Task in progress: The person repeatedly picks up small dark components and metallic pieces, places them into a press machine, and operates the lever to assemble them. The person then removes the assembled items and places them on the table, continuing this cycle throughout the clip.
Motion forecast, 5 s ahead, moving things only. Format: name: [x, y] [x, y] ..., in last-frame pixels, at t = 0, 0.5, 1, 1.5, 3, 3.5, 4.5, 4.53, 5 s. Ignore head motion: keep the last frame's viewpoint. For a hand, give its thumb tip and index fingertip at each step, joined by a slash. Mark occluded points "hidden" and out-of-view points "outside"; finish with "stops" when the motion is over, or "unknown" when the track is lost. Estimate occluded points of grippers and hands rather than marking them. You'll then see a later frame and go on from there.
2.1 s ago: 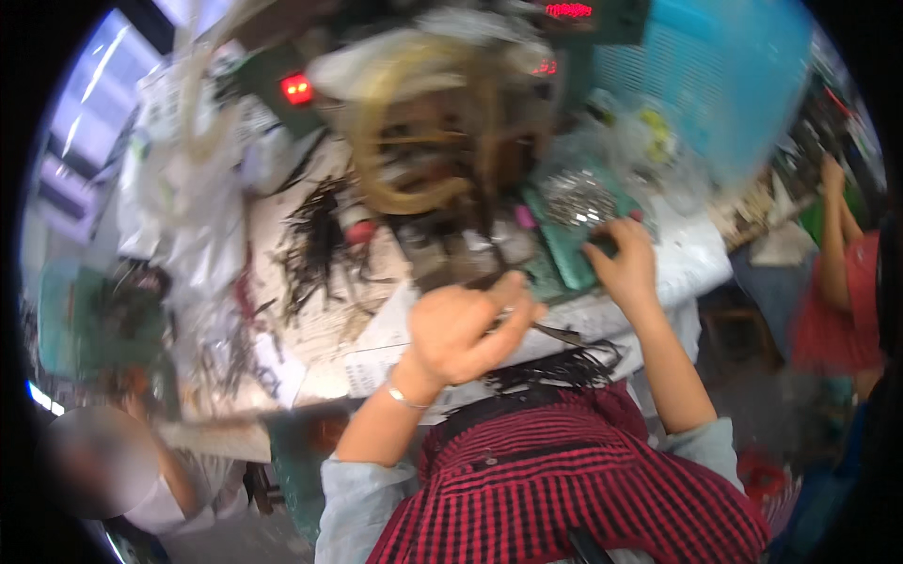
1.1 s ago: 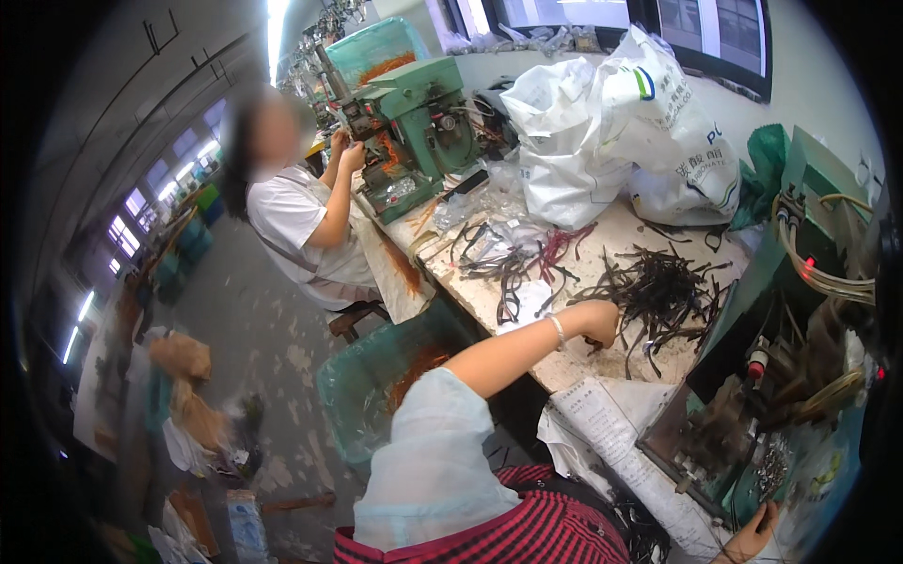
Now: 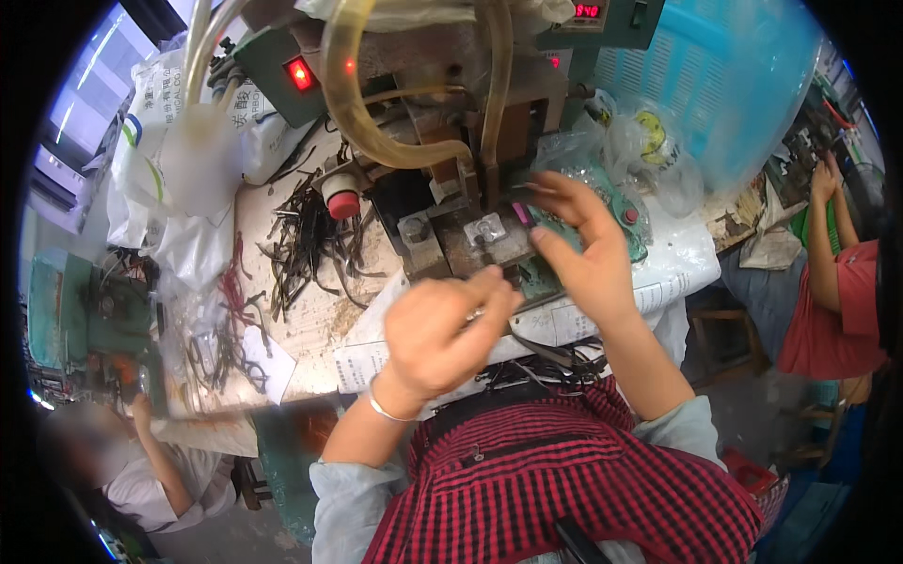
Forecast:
dark eyeglass temple arm: [514, 334] [519, 314] [550, 293] [550, 293] hidden hidden hidden hidden hidden
dark eyeglass temple arm: hidden hidden hidden hidden hidden hidden [364, 271] [364, 268] [521, 323]
left hand: [495, 295]/[500, 291] [511, 281]/[521, 276] [303, 296]/[299, 291] [274, 275]/[270, 262] [511, 284]/[519, 280] [263, 305]/[260, 292] [346, 260]/[353, 266] [341, 255]/[347, 261] [512, 298]/[513, 292]
right hand: [540, 237]/[542, 177] [597, 248]/[601, 240] [600, 222]/[601, 216] [655, 264]/[654, 253] [596, 248]/[599, 238] [607, 220]/[607, 214] [506, 220]/[518, 187] [503, 220]/[516, 183] [530, 215]/[536, 155]

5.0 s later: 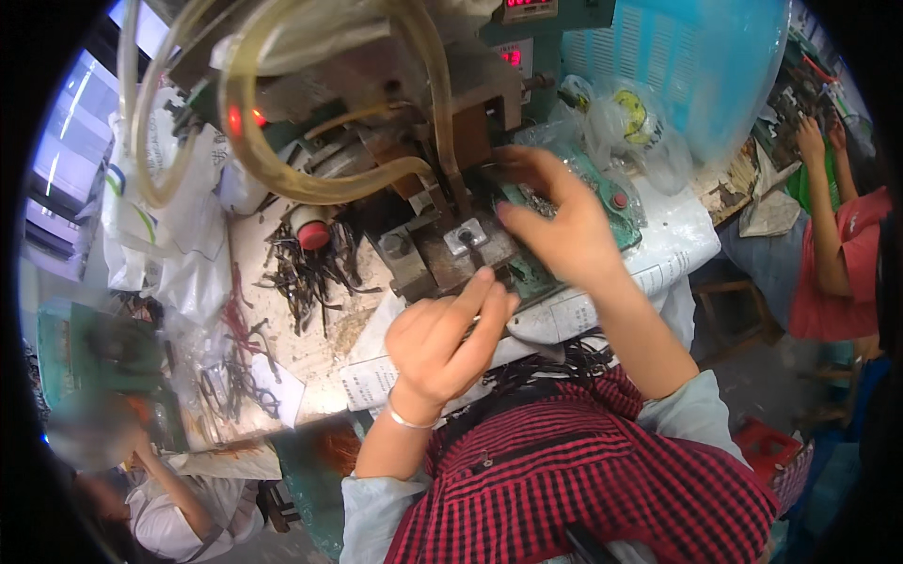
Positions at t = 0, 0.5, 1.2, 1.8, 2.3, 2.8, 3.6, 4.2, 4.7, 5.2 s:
dark eyeglass temple arm: [508, 329] [512, 321] [505, 299] [505, 299] hidden hidden hidden hidden hidden hidden
dark eyeglass temple arm: hidden hidden hidden [304, 271] [432, 316] [518, 318] [548, 264] [548, 264] hidden hidden
left hand: [500, 302]/[497, 296] [505, 292]/[506, 284] [325, 331]/[322, 332] [313, 281]/[309, 282] [427, 313]/[415, 313] [505, 286]/[506, 287] [476, 406]/[475, 390] [531, 373]/[522, 340] [340, 257]/[336, 248] [446, 403]/[441, 386]
right hand: [510, 215]/[508, 151] [576, 231]/[578, 225] [595, 223]/[594, 214] [495, 212]/[497, 185] [479, 271]/[484, 181] [598, 218]/[597, 204] [572, 199]/[570, 188] [557, 235]/[547, 220] [466, 233]/[484, 175] [603, 293]/[590, 262]

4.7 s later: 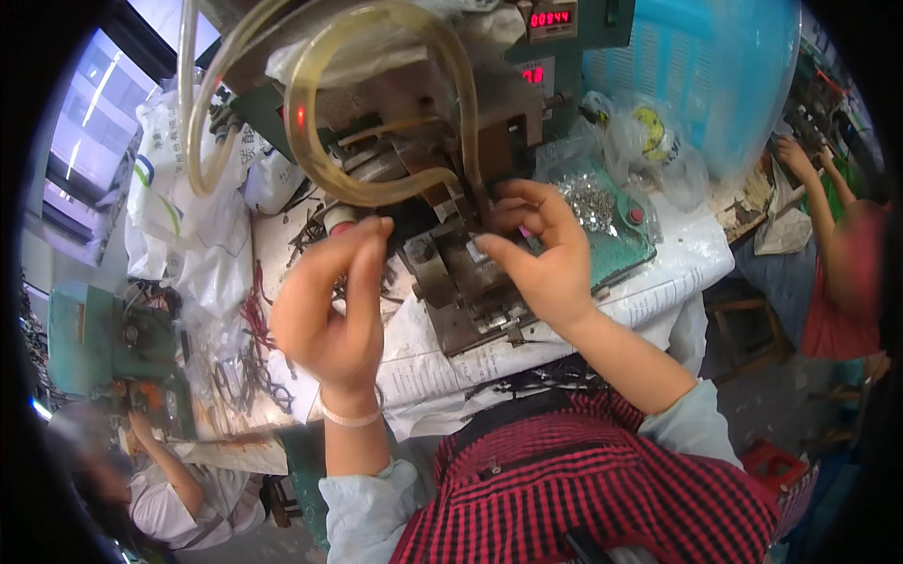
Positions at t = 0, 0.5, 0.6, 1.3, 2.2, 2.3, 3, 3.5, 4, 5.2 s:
dark eyeglass temple arm: hidden hidden hidden hidden [533, 351] [554, 345] hidden hidden hidden hidden
bunch of dark eyeglass temple arms: [550, 379] [550, 379] [550, 379] [612, 355] [660, 369] [660, 369] hidden hidden hidden hidden
white printed sheet: [508, 361] [529, 352] [533, 352] [551, 323] [528, 344] [533, 347] [524, 367] stops
large pile of dark temple arms: [313, 237] [313, 237] [313, 237] [313, 237] [313, 237] [313, 237] [313, 237] [313, 237] [313, 237] [373, 264]
left hand: [364, 262]/[361, 253] [458, 409]/[454, 393] [460, 423]/[452, 404] [588, 381]/[566, 350] [498, 441]/[490, 441] [497, 444]/[490, 445] [320, 356]/[316, 351] [331, 186]/[323, 187] [336, 187]/[329, 184] [360, 205]/[365, 202]
right hand: [484, 244]/[502, 189] [614, 306]/[603, 275] [639, 340]/[633, 322] [638, 364]/[627, 364] [557, 356]/[552, 345] [572, 348]/[570, 339] [617, 338]/[618, 330] [672, 332]/[674, 340] [666, 326]/[670, 323] [646, 358]/[656, 350]

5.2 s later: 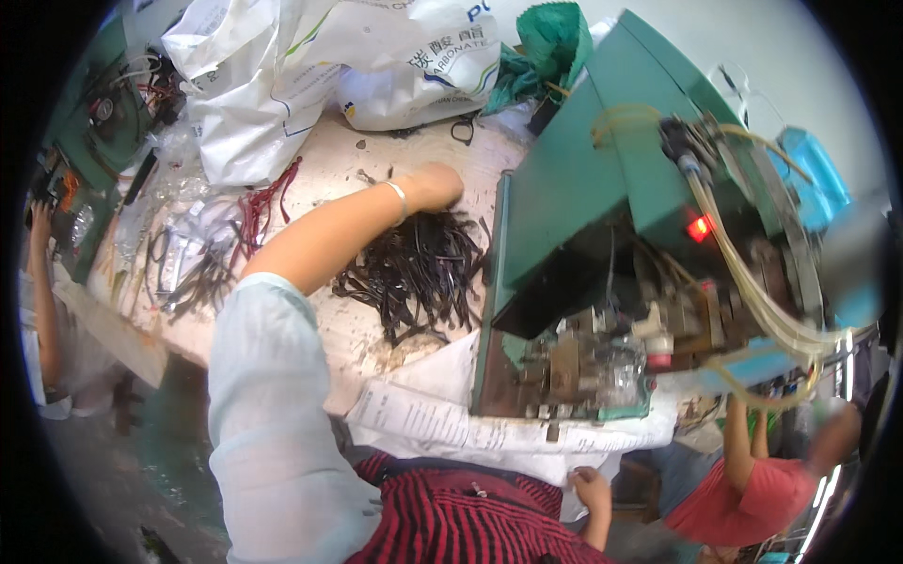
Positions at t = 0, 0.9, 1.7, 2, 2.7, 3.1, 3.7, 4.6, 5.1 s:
dark eyeglass temple arm: hidden [538, 393] [630, 436] [629, 433] [629, 433] [629, 433] hidden hidden hidden
dark eyeglass temple arm: hidden hidden hidden hidden hidden [460, 321] [632, 445] [633, 432] [633, 432]
left hand: [440, 195]/[444, 195] [509, 382]/[509, 379] [609, 419]/[626, 414] [332, 290]/[335, 285] [418, 305]/[415, 297] [450, 305]/[452, 310] [607, 419]/[622, 418] [503, 434]/[538, 426] [370, 284]/[377, 280]
right hand: [571, 471]/[578, 468] [611, 373]/[616, 372] [638, 359]/[637, 350] [636, 382]/[638, 374] [640, 404]/[642, 395] [618, 355]/[638, 331] [629, 370]/[634, 346] [611, 377]/[615, 373] [627, 373]/[630, 365]

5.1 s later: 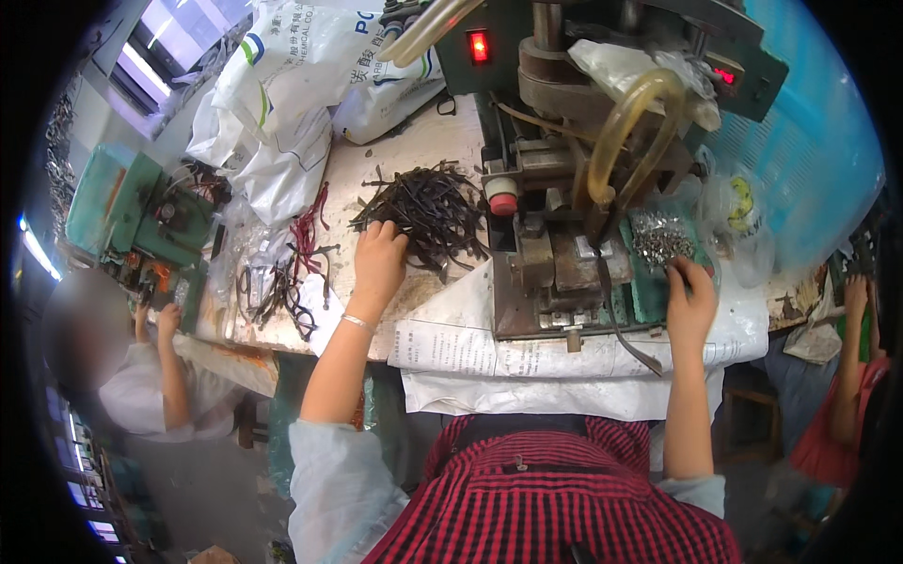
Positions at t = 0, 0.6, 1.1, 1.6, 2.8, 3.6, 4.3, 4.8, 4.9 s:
dark eyeglass temple arm: hidden [440, 274] [565, 348] [604, 296] [610, 324] stops
dark eyeglass temple arm: hidden hidden hidden hidden hidden [389, 235] [360, 253] [614, 331] [618, 328]
left hand: [398, 250]/[401, 245] [420, 260]/[428, 255] [577, 316]/[570, 303] [577, 304]/[576, 306] [556, 327]/[546, 303] [393, 231]/[387, 242] [354, 233]/[357, 241] [599, 312]/[603, 307] [605, 308]/[613, 304]
right hand: [676, 271]/[677, 261] [609, 236]/[619, 212] [604, 280]/[624, 209] [650, 262]/[651, 240] [660, 287]/[666, 283] [701, 288]/[703, 280] [600, 237]/[626, 198] [655, 261]/[665, 218] [682, 256]/[694, 225]

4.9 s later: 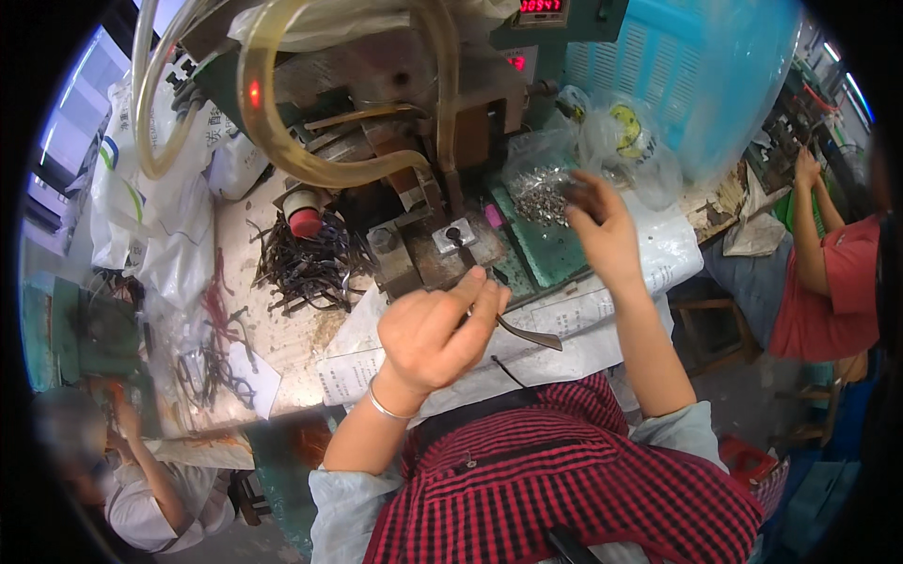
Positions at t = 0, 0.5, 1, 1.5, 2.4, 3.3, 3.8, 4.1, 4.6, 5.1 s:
dark eyeglass temple arm: hidden hidden hidden [234, 243] [493, 325] [487, 301] [487, 301] [487, 301] hidden hidden
dark eyeglass temple arm: hidden hidden hidden hidden hidden hidden [262, 237] [239, 250] [251, 317] [491, 309]
left hand: [491, 291]/[493, 287] [482, 305]/[489, 295] [287, 294]/[287, 285] [236, 258]/[234, 254] [486, 310]/[486, 303] [250, 280]/[246, 276] [258, 242]/[255, 250] [248, 255]/[246, 248] [301, 291]/[298, 284] [497, 304]/[494, 298]
right hand: [570, 206]/[575, 171] [552, 237]/[555, 229] [555, 210]/[554, 200] [610, 253]/[612, 241] [497, 237]/[496, 168] [579, 231]/[581, 223] [613, 250]/[616, 240] [585, 252]/[585, 239] [460, 235]/[476, 178] [558, 238]/[549, 220]

